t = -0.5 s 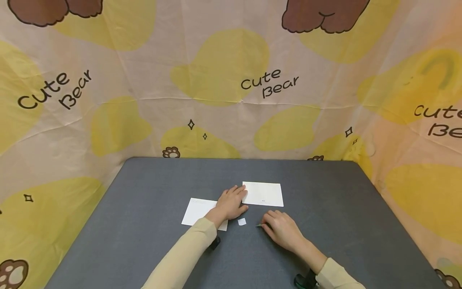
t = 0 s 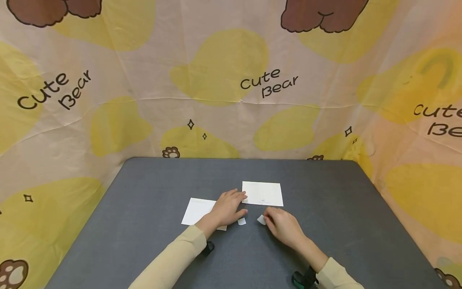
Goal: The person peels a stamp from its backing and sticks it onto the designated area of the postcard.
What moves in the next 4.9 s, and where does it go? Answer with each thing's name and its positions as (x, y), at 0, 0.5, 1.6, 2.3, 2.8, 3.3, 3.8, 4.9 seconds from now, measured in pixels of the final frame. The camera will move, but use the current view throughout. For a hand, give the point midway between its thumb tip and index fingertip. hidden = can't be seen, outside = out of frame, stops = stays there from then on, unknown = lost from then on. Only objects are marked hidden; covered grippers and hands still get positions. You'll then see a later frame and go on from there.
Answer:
green postage stamp: (261, 219) (261, 215) (247, 205) (245, 205) stops
small white square backing paper: (261, 219) (261, 215) (247, 205) (245, 205) (244, 206) stops
right hand: (262, 220) (263, 214) (249, 203) (247, 202) (249, 205) (245, 207) stops

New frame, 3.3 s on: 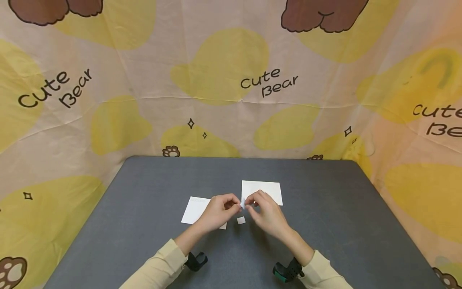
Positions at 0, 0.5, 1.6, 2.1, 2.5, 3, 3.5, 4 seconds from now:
small white square backing paper: (243, 205) (244, 207) (246, 207) (247, 205) (249, 205) (252, 206) (257, 212) (260, 218)
right hand: (245, 206) (243, 208) (246, 207) (250, 206) (251, 205) (255, 205) (259, 211) (262, 217)

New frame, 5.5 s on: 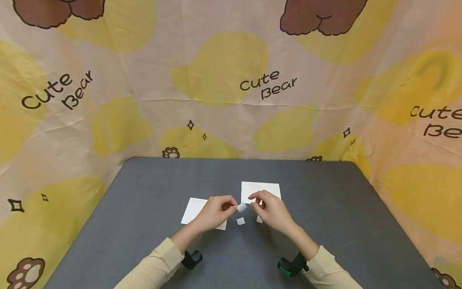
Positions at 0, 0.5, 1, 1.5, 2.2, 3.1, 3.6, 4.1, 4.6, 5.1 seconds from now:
green postage stamp: (242, 207) (243, 208) (243, 208) (243, 204) (243, 201) (245, 204) (249, 205) (251, 205) (258, 201) (265, 201)
left hand: (235, 210) (237, 211) (237, 211) (239, 210) (239, 207) (239, 208) (243, 209) (245, 209) (241, 200) (239, 193)
right hand: (249, 202) (243, 206) (244, 207) (246, 203) (244, 206) (248, 202) (250, 203) (253, 202) (260, 200) (268, 201)

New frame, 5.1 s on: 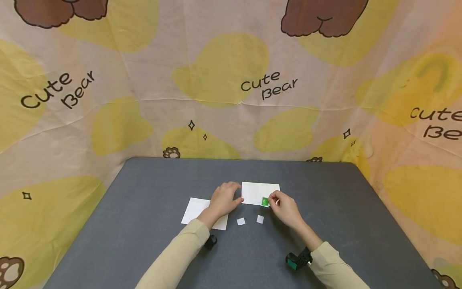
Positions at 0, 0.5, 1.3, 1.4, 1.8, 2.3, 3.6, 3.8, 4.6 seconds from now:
green postage stamp: (266, 202) (273, 198) (282, 189) (282, 189) (280, 189) (276, 187) stops
right hand: (268, 201) (275, 198) (283, 189) (283, 188) (281, 188) (277, 186) stops

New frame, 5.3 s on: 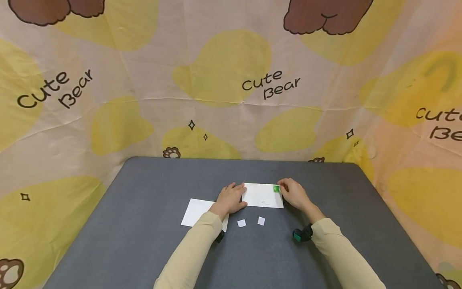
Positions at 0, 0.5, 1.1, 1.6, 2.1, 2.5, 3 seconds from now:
right hand: (277, 186) (273, 194) (270, 195) (270, 194) (273, 195) stops

